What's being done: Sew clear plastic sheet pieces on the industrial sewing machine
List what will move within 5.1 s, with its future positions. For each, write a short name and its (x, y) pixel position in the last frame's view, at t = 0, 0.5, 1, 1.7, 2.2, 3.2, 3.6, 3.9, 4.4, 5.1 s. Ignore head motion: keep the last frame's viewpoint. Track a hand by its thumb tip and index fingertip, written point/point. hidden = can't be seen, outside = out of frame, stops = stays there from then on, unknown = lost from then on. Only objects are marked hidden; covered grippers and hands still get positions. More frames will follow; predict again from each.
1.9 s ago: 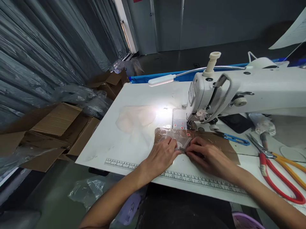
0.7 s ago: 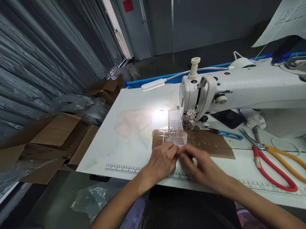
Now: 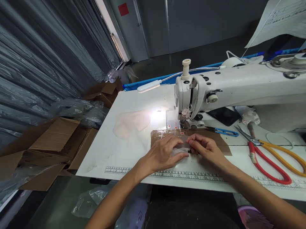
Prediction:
clear plastic sheet piece: (179, 144) (177, 143) (179, 142) (178, 141) (175, 142) stops
left hand: (187, 157)/(183, 150) (193, 177)/(188, 146) (178, 139)/(177, 139) (178, 143)/(177, 140) (183, 147)/(183, 148) (178, 148)/(179, 151) (183, 148)/(183, 149) stops
right hand: (188, 141)/(187, 146) (207, 129)/(205, 130) (181, 149)/(184, 145) (195, 144)/(198, 149) (197, 142)/(198, 147) (179, 146)/(178, 145) (187, 136)/(189, 144) (180, 142)/(182, 142) (182, 141)/(183, 146) (190, 162)/(193, 167)

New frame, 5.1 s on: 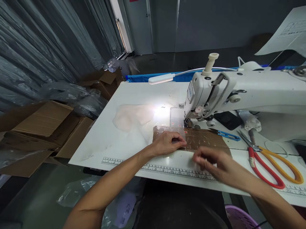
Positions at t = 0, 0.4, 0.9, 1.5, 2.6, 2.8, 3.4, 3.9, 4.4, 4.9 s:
clear plastic sheet piece: (177, 139) (178, 138) (176, 138) (179, 137) (171, 133) (177, 134) (178, 136) (175, 135) (174, 137) (178, 137)
left hand: (187, 146)/(186, 146) (187, 146)/(186, 146) (187, 148)/(187, 147) (185, 162)/(188, 159) (182, 108)/(183, 109) (179, 139)/(179, 134) (172, 127)/(175, 124) (178, 128)/(176, 126) (186, 129)/(170, 127) (174, 161)/(174, 153)
right hand: (195, 161)/(196, 165) (188, 143)/(188, 146) (221, 198)/(219, 218) (195, 140)/(188, 137) (184, 141)/(173, 137) (189, 139)/(178, 134) (194, 136)/(186, 133) (183, 141)/(186, 133) (179, 154)/(182, 171) (190, 139)/(180, 135)

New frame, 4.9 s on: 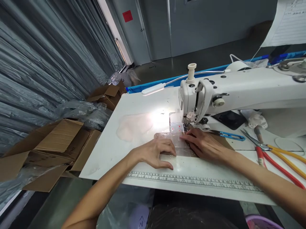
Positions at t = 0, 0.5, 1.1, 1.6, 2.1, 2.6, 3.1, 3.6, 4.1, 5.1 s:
left hand: (175, 168)/(176, 159) (181, 161)/(184, 161) (188, 167)/(188, 151) (182, 158)/(183, 156) (181, 157)/(184, 154) (182, 157)/(183, 155) (182, 157)/(183, 155) (184, 143)/(183, 137) (184, 138)/(184, 129) (184, 138)/(184, 130)
right hand: (190, 143)/(181, 140) (193, 139)/(185, 137) (196, 160)/(194, 160) (190, 143)/(181, 138) (193, 142)/(182, 139) (196, 140)/(186, 134) (195, 150)/(186, 147) (195, 149)/(185, 147) (196, 146)/(185, 140) (196, 146)/(185, 140)

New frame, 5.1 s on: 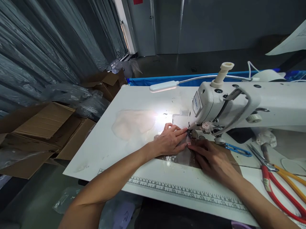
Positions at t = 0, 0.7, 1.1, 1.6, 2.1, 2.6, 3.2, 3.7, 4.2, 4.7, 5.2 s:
left hand: (188, 145)/(188, 135) (189, 145)/(187, 142) (187, 148)/(188, 144) (189, 145)/(187, 139) (189, 143)/(187, 134) (184, 154)/(184, 155) (186, 153)/(186, 154) (185, 154)/(186, 155) (185, 155)/(185, 156) (185, 157)/(186, 157) (181, 161)/(186, 158)
right hand: (199, 156)/(188, 147) (199, 155)/(188, 148) (199, 154)/(188, 147) (198, 152)/(189, 142) (201, 152)/(191, 141) (201, 143)/(196, 145) (199, 149)/(189, 139) (197, 151)/(187, 142) (198, 150)/(188, 141) stops

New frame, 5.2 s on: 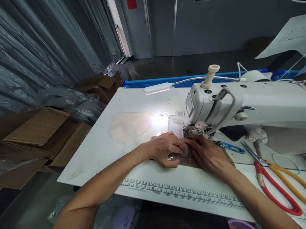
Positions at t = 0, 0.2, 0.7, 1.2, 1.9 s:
left hand: (177, 162)/(183, 158) (177, 160)/(183, 155) (179, 159)/(183, 149) (179, 156)/(184, 144) (181, 152)/(183, 138)

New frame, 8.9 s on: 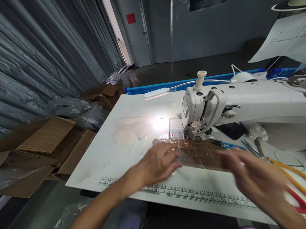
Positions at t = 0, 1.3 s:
left hand: (182, 165)/(182, 154) (183, 136)/(184, 136)
right hand: (216, 156)/(209, 152) (253, 174)/(268, 161)

